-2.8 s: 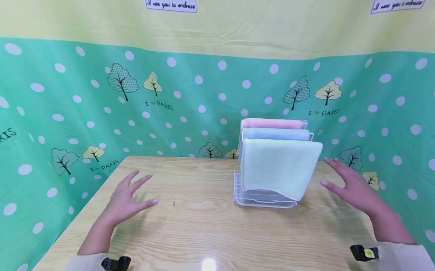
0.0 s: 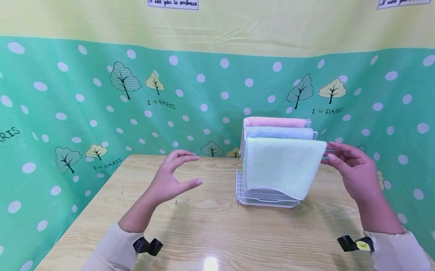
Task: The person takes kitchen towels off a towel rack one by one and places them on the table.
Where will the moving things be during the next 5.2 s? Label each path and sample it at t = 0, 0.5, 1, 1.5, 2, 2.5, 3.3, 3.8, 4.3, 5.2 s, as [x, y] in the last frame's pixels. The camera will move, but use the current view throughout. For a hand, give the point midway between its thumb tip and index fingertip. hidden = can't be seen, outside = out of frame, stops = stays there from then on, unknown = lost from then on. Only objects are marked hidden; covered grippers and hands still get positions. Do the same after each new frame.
left hand: [196, 171] [205, 169] [214, 166] [225, 166] [232, 160] [238, 155] [254, 145] [263, 140] [274, 143] [290, 144]
right hand: [329, 150] [326, 148] [325, 147] [325, 146] [317, 159] [320, 146] stops

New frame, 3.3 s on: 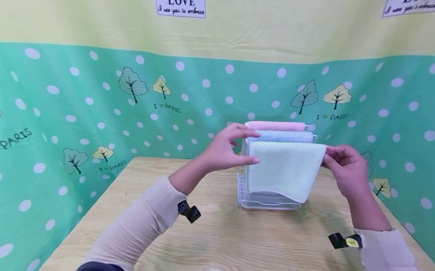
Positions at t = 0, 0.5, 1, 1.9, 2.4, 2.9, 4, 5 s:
light green towel: [283, 169] [283, 169] [283, 169] [283, 171] [283, 172] [283, 169] [280, 154] [276, 133]
left hand: [258, 149] [267, 144] [278, 148] [294, 149] [297, 151] [296, 147] [278, 130] [255, 105]

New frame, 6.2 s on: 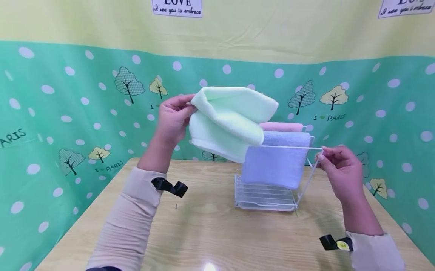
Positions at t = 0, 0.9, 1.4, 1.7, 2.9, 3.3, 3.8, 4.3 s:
light green towel: [231, 122] [199, 142] [201, 154] [209, 160] [206, 177] [203, 180] [203, 181] [207, 181]
left hand: [195, 99] [177, 121] [182, 135] [188, 141] [187, 166] [183, 170] [183, 183] [188, 182]

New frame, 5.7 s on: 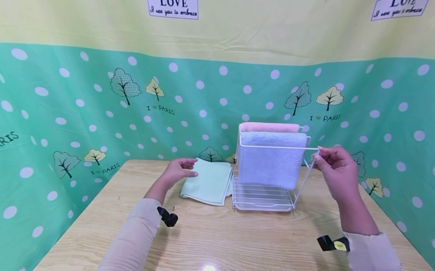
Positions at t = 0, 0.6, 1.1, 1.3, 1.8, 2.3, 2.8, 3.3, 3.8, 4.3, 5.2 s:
left hand: [195, 168] [201, 163] [205, 157] [206, 155] [209, 150] [213, 145] [221, 140] [231, 133] [245, 129] [260, 130] [268, 132]

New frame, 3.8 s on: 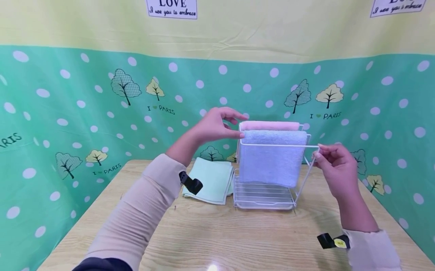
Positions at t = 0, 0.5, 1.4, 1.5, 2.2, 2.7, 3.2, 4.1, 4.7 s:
light blue towel: [272, 157] [272, 157] [272, 157] [272, 157] [271, 158] [272, 159] [272, 159] [273, 147] [273, 141]
left hand: [244, 128] [260, 129] [268, 130] [268, 131] [272, 136] [274, 138] [276, 136] [274, 123] [265, 116]

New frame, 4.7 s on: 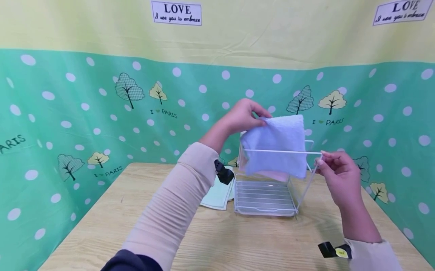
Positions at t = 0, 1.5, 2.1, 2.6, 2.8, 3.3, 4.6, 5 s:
light blue towel: [275, 146] [273, 120] [262, 111] [246, 105] [238, 102] [210, 123] [194, 157] [193, 161]
left hand: [267, 121] [249, 96] [232, 90] [213, 87] [204, 86] [186, 94] [172, 137] [169, 145]

